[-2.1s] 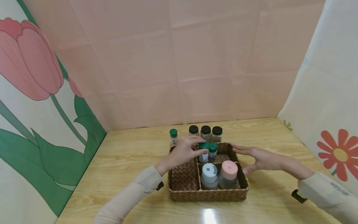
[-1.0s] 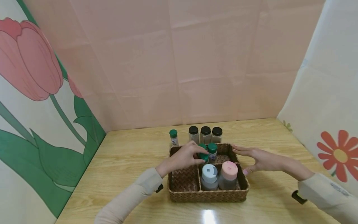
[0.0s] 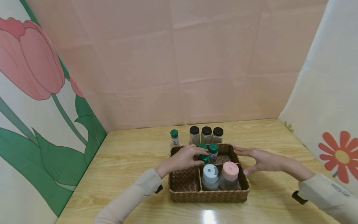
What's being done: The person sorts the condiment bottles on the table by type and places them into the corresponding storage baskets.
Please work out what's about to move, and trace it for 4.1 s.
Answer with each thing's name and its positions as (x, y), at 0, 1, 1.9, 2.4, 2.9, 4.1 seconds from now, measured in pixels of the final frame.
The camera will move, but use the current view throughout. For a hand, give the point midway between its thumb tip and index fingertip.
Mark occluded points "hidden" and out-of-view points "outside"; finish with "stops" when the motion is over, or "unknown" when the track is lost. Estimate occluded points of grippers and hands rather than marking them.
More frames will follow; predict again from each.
left hand: (216, 158) (209, 153) (197, 139) (191, 134) (188, 131) (185, 131)

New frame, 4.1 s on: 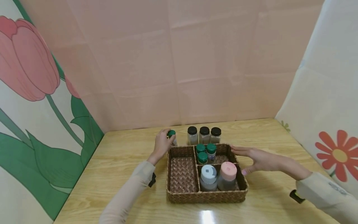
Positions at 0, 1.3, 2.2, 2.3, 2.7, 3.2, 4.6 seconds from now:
small green-capped spice bottle: (173, 138) (171, 137) (172, 134) (173, 134) (174, 133) (180, 132) (206, 139)
left hand: (183, 131) (182, 131) (184, 127) (185, 126) (185, 125) (192, 124) (217, 131)

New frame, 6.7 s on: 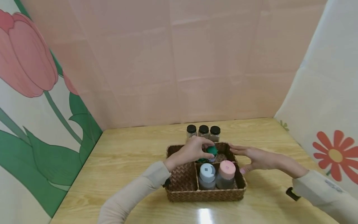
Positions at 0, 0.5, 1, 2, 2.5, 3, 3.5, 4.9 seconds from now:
left hand: (224, 151) (224, 154) (224, 155) (219, 147) (209, 140) (202, 130) stops

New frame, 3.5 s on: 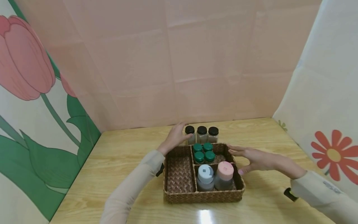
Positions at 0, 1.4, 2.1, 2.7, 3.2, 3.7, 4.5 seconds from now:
black-lidded glass spice jar: (191, 134) (190, 135) (188, 135) (182, 133) (179, 130) (180, 126) (178, 130)
left hand: (201, 128) (201, 130) (198, 133) (193, 130) (190, 125) (190, 120) (189, 123)

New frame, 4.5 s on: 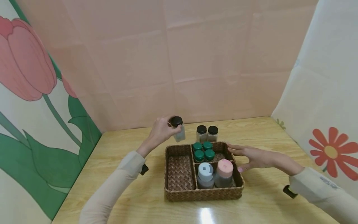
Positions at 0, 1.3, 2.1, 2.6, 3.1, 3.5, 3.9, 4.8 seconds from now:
black-lidded glass spice jar: (178, 128) (180, 144) (180, 151) stops
left hand: (189, 122) (191, 137) (192, 146) (191, 146) (191, 147) (191, 147) (190, 147) (193, 136)

